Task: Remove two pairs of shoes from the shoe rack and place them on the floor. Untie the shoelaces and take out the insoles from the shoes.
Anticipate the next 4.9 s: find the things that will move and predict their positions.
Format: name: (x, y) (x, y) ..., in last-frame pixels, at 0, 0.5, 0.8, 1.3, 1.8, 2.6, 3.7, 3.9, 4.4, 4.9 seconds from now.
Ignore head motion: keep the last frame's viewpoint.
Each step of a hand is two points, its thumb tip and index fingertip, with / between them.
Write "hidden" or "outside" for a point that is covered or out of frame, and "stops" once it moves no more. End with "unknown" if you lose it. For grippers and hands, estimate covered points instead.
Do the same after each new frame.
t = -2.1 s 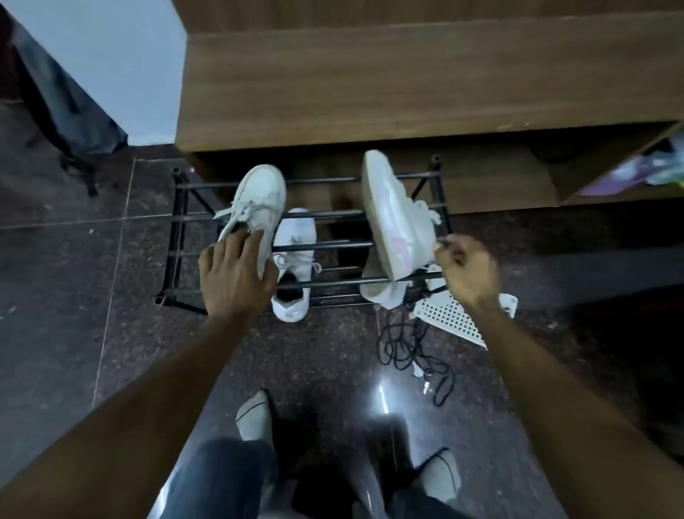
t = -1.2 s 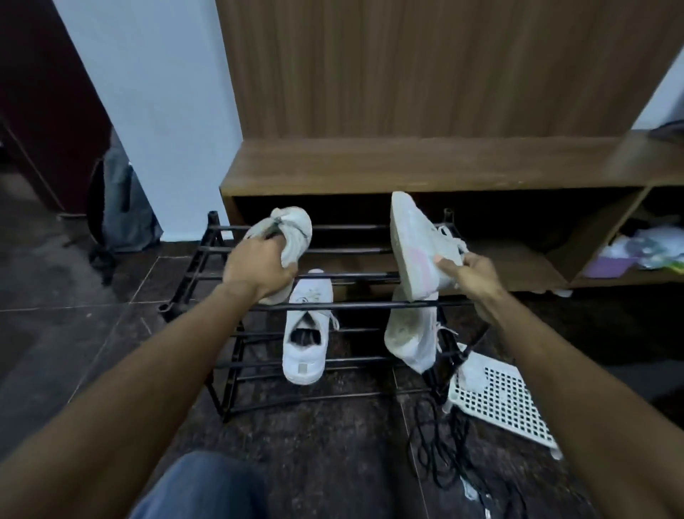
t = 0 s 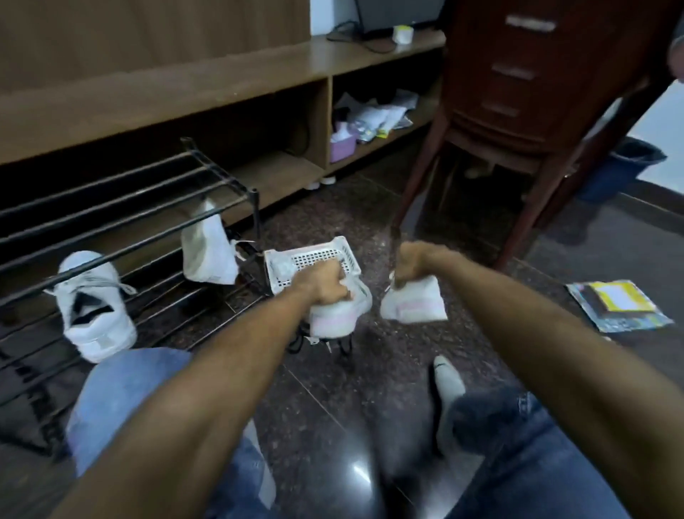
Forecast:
off-white sneaker with pink trim and red insole: (340, 307) (387, 312) (386, 319) (366, 321) stops
off-white sneaker with pink trim and red insole: (414, 300) (420, 310) (420, 318) (409, 323) stops
bright white low-top sneaker: (92, 306) (92, 306) (92, 306) (92, 306) (94, 297) (108, 300) (291, 368) (301, 379) (301, 383) (301, 395)
bright white low-top sneaker: (210, 248) (210, 248) (210, 248) (210, 248) (210, 248) (180, 246) (335, 367) (340, 370) (336, 366) (336, 366)
left hand: (352, 298)/(331, 294) (392, 338)/(391, 333) (383, 354)/(390, 348) (267, 277)/(275, 272) (114, 326)/(109, 312) (131, 314)/(129, 311) (311, 389)/(302, 373) (312, 441)/(311, 431) (288, 401)/(290, 399) (307, 399)/(301, 407)
right hand: (392, 288)/(399, 279) (409, 338)/(415, 327) (408, 349)/(406, 340) (297, 298)/(292, 297) (217, 283)/(231, 282) (183, 266)/(197, 264) (339, 379)/(340, 366) (353, 437)/(350, 429) (323, 395)/(318, 385) (329, 418)/(328, 414)

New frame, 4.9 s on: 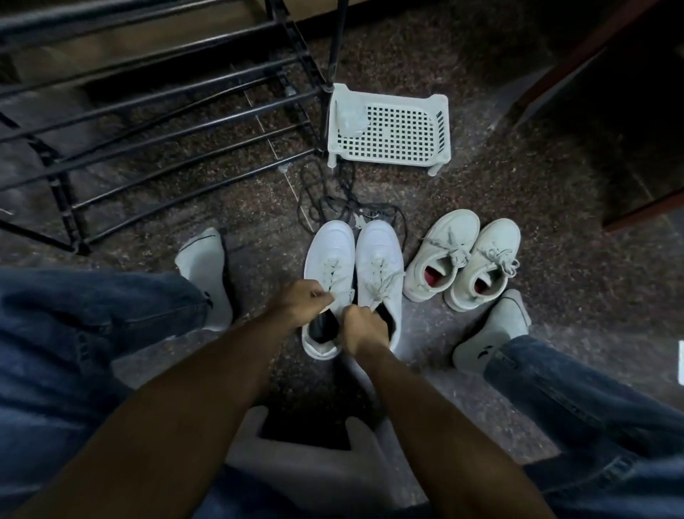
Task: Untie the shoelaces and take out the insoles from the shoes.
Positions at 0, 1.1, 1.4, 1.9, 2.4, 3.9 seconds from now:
left hand: (334, 298)/(325, 305) (321, 190)/(310, 172) (317, 318)/(320, 307) (324, 313)/(328, 308) (326, 319)/(320, 313) (311, 249)/(296, 239)
right hand: (351, 326)/(352, 319) (338, 317)/(349, 314) (336, 309)/(333, 294) (334, 309)/(335, 311) (366, 298)/(367, 299) (338, 303)/(345, 301)

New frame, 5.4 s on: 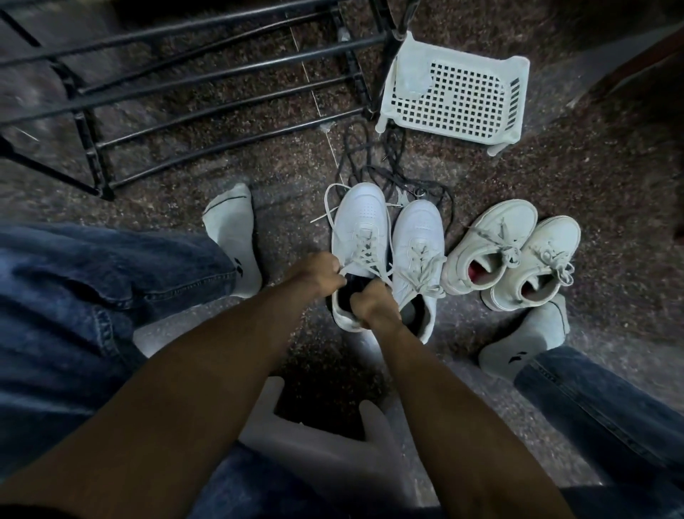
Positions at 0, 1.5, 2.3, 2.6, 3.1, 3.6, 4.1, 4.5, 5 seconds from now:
bright white low-top sneaker: (360, 248) (358, 250) (367, 256) (370, 260) (364, 259) (375, 276) (377, 265) stops
bright white low-top sneaker: (418, 268) (418, 268) (418, 268) (418, 268) (418, 268) (418, 268) (419, 270) (409, 273) (404, 269)
black insole: (349, 292) (349, 292) (372, 297) (380, 304) (414, 352) (560, 379) (476, 372) (449, 366) (444, 366)
left hand: (343, 283)/(330, 283) (354, 288)/(338, 290) (358, 285)/(353, 287) (357, 290)/(353, 284) (342, 285)/(333, 277) (399, 273)/(398, 243) (413, 289)/(427, 272) (398, 281)/(411, 273) (396, 282)/(408, 271)
right hand: (351, 294)/(366, 293) (368, 293)/(374, 290) (358, 299)/(363, 303) (384, 314)/(392, 318) (440, 377)/(442, 377) (609, 412)/(603, 401) (476, 408)/(478, 401) (456, 382)/(455, 370) (480, 297)/(500, 268)

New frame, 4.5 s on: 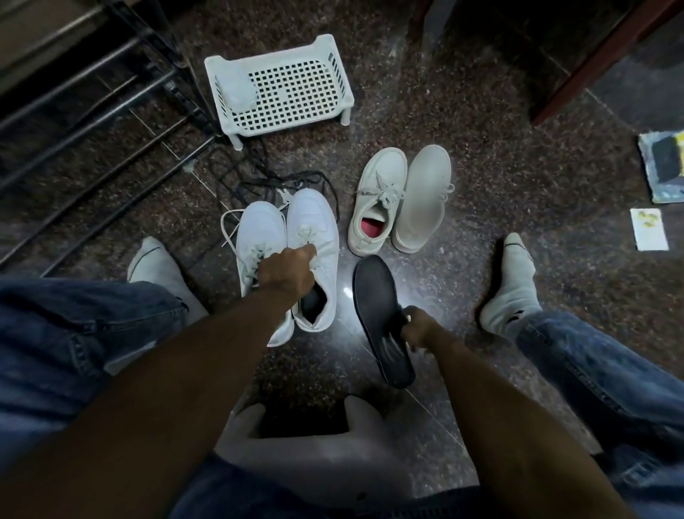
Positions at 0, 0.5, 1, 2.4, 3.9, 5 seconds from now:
off-white sneaker with pink trim and red insole: (378, 200) (378, 200) (400, 185) (406, 183) stops
off-white sneaker with pink trim and red insole: (423, 198) (423, 198) (451, 168) (455, 173) stops
black insole: (383, 320) (364, 306) stops
left hand: (301, 268)/(311, 256) (300, 270)/(308, 255) (304, 272)/(313, 253) (286, 249)/(294, 234) (298, 278)/(295, 271) (285, 188)/(280, 184)
right hand: (402, 331)/(400, 321) (378, 248)/(384, 214) (433, 223)/(428, 199) (334, 290)/(341, 283) (331, 270)/(334, 265) (328, 269)/(333, 256)

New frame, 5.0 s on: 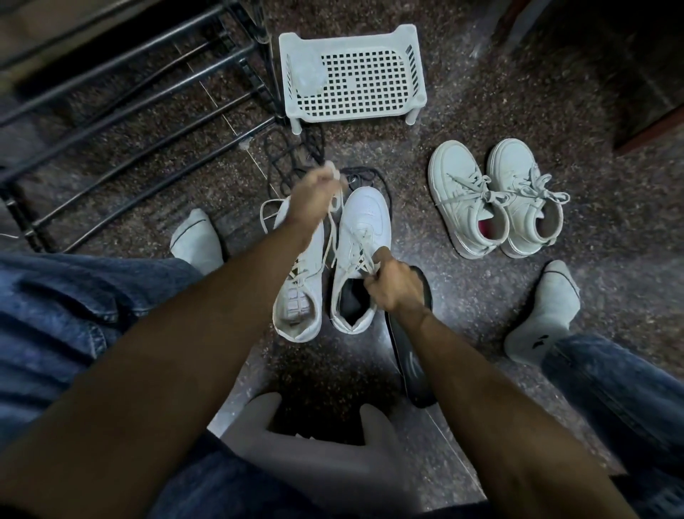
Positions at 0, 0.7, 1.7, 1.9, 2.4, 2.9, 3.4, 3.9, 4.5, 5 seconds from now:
bright white low-top sneaker: (359, 258) (367, 252) (367, 254) (369, 257) (373, 254) (372, 253) (370, 251) (370, 251) (369, 260) (369, 266)
black insole: (354, 302) (354, 302) (354, 302) (354, 302) (354, 302) (354, 302) (365, 283) (374, 279) (375, 292) (378, 299)
left hand: (345, 185)/(338, 180) (331, 274)/(329, 272) (362, 271)/(357, 268) (366, 261)/(363, 262) (374, 265)/(369, 266) (373, 265)/(369, 267) (372, 265)/(369, 266) (375, 265)/(370, 265) (370, 274)/(371, 271) (369, 278)/(369, 280)
right hand: (370, 275)/(377, 262) (391, 274)/(397, 274) (382, 273)/(373, 268) (392, 272)/(384, 261) (379, 309)/(390, 288) (364, 299)/(394, 281) (371, 278)/(372, 281) (393, 293)/(394, 288) (387, 298)/(380, 288) (393, 291)/(393, 293)

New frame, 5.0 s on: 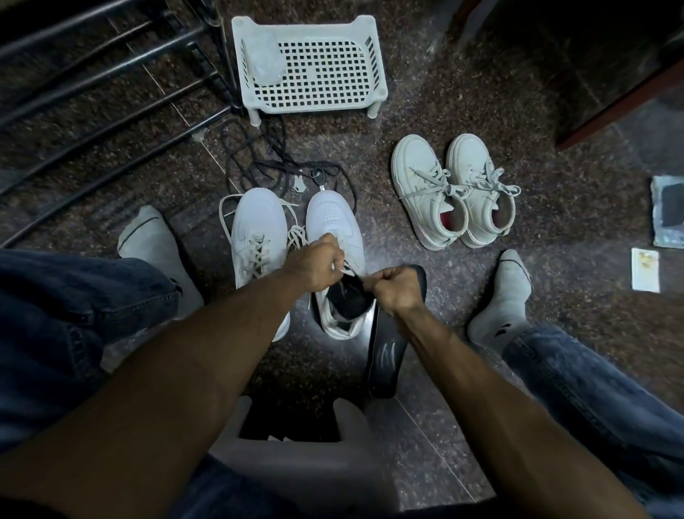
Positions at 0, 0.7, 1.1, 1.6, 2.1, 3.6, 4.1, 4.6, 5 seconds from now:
off-white sneaker with pink trim and red insole: (427, 193) (427, 193) (427, 193) (427, 193) (427, 193) (428, 191) (416, 207) (413, 215) (413, 216)
bright white low-top sneaker: (260, 253) (260, 253) (260, 253) (260, 253) (261, 266) (264, 216) stops
bright white low-top sneaker: (337, 261) (333, 264) (323, 272) (318, 272) (318, 273) (308, 266) stops
black insole: (390, 337) (390, 337) (390, 337) (396, 334) (403, 326) stops
black insole: (349, 296) (454, 317) (423, 255) (371, 273) stops
left hand: (337, 274)/(338, 275) (335, 272)/(335, 274) (322, 280)/(321, 273) (319, 277)/(315, 273) (270, 294)/(277, 260) (326, 229)/(339, 224) (365, 227)/(372, 223) (403, 216)/(419, 214) (397, 157)/(401, 156)
right hand: (362, 285)/(362, 288) (494, 292)/(483, 290) (454, 273)/(453, 270) (395, 307)/(397, 303) (319, 298)/(337, 292) (440, 238)/(447, 228) (396, 264)/(395, 248) (425, 241)/(433, 240) (427, 241)/(429, 245)

